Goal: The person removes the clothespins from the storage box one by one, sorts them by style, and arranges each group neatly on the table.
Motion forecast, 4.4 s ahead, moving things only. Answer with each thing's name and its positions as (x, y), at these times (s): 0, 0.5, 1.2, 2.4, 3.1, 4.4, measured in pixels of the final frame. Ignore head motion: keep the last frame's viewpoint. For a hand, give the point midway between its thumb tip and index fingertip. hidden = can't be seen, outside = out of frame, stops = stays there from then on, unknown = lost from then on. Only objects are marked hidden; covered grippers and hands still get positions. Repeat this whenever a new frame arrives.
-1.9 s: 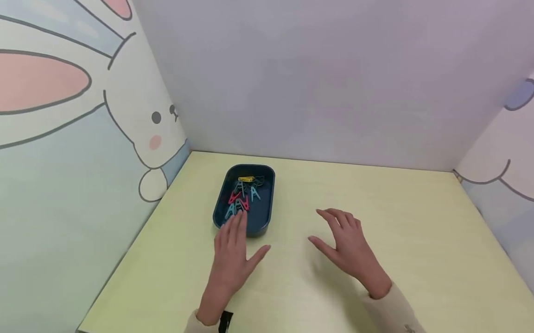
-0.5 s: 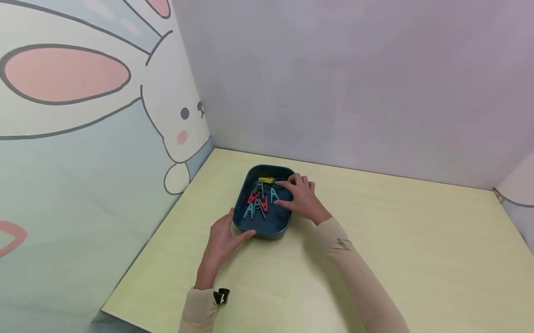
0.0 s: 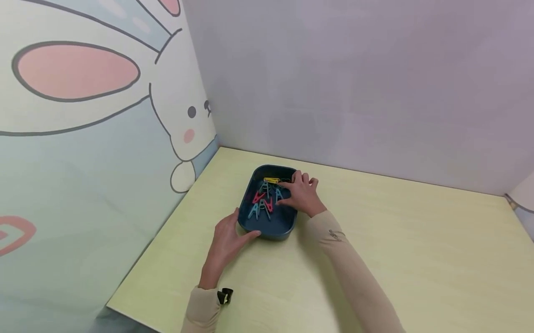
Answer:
light blue clothespin: (279, 194) (279, 194) (279, 194) (278, 195) (276, 190) (331, 209)
right hand: (278, 194) (278, 197) (277, 197) (276, 198) (274, 192) (331, 212)

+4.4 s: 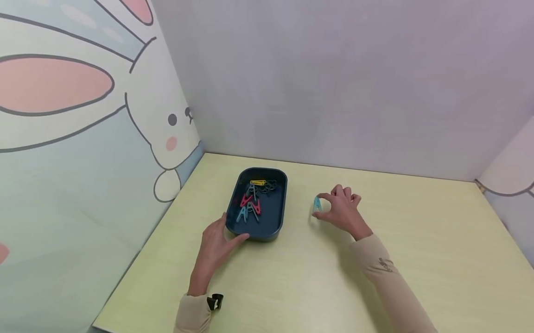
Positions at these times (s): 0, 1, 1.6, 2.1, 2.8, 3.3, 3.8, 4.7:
light blue clothespin: (317, 204) (320, 212) (321, 213) stops
right hand: (317, 207) (320, 215) (322, 216) (322, 217) (322, 219) (321, 215) (300, 204) (246, 209)

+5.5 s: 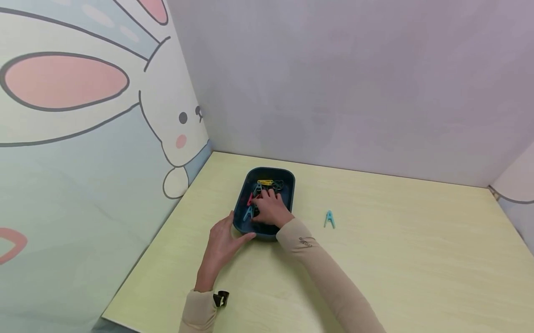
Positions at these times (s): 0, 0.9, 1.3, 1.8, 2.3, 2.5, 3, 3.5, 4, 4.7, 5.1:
light blue clothespin: (249, 213) (249, 213) (249, 212) (249, 213) (249, 213) (251, 211) (259, 205) (280, 197) (307, 199) (337, 211) (345, 218)
right hand: (249, 213) (249, 213) (249, 213) (249, 213) (249, 214) (251, 213) (259, 208) (282, 200) (308, 202) (342, 214) (350, 220)

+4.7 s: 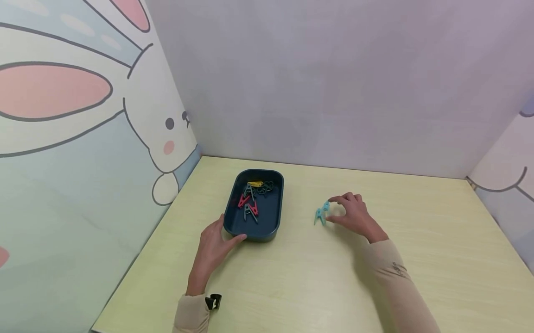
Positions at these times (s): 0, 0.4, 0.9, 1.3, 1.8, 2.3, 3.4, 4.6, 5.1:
light blue clothespin: (325, 209) (333, 215) (336, 217) stops
right hand: (331, 212) (338, 218) (341, 220) (341, 221) (340, 218) (316, 204) (259, 204) (255, 208) (255, 208)

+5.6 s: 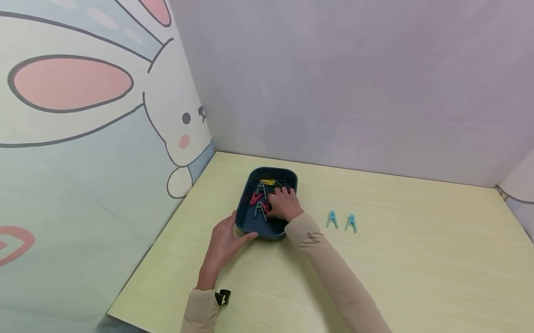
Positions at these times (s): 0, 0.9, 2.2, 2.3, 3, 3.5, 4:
red clothespin: (267, 208) (267, 207) (265, 200) (266, 199) (296, 194) (326, 201) (352, 209)
right hand: (267, 208) (267, 208) (265, 203) (267, 202) (297, 197) (328, 205) (356, 214)

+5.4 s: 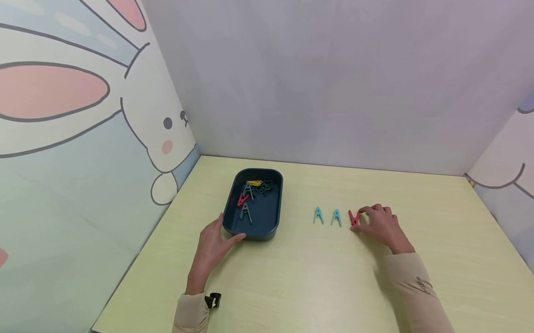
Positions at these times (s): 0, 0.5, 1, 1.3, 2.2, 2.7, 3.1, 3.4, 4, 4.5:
right hand: (359, 224) (355, 216) (318, 197) (290, 196) (240, 198) stops

